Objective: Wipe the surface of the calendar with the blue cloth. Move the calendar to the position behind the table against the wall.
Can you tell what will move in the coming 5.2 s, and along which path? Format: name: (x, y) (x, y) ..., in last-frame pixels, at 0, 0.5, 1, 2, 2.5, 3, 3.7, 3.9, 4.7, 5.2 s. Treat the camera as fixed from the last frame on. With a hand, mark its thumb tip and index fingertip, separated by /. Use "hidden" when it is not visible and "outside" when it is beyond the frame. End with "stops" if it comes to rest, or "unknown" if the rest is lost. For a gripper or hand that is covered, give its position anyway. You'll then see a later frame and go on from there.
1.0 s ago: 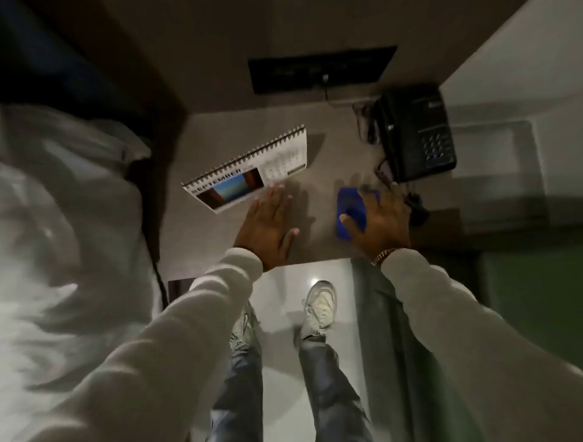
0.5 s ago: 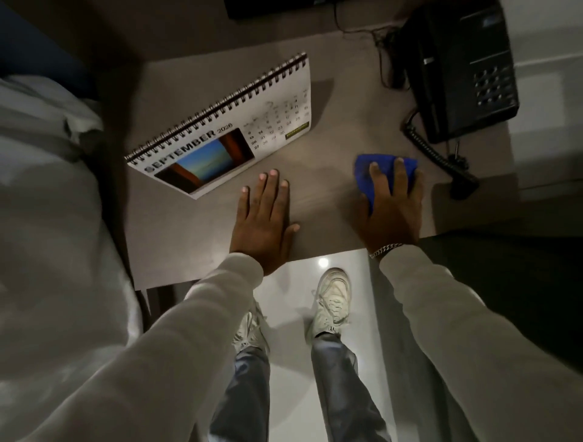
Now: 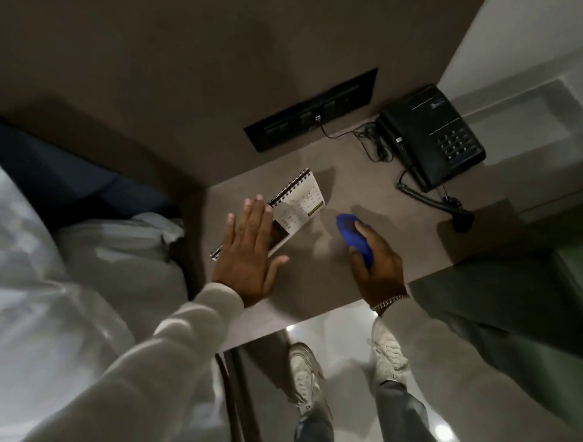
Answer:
blue cloth: (355, 239) (303, 224) (298, 221) (318, 210) (320, 209) (293, 258) (382, 248) (369, 256) (369, 256) hidden
spiral-bound desk calendar: (275, 219) (275, 219) (275, 219) (275, 219) (275, 219) (275, 219) (275, 219) (275, 219) (256, 219) (249, 182)
left hand: (286, 252)/(266, 207) (278, 242)/(279, 189) (278, 244)/(283, 192) (280, 247)/(285, 192) (280, 247)/(285, 192) (277, 249)/(279, 193) (326, 281)/(300, 253) (322, 280)/(296, 255) (163, 227)/(202, 228) (164, 171)/(194, 183)
right hand: (354, 248)/(359, 226) (295, 231)/(315, 209) (280, 229)/(299, 210) (298, 210)/(316, 196) (299, 206)/(314, 192) (282, 257)/(291, 234) (363, 264)/(373, 230) (358, 268)/(371, 230) (310, 165)/(304, 168) (293, 147)/(306, 124)

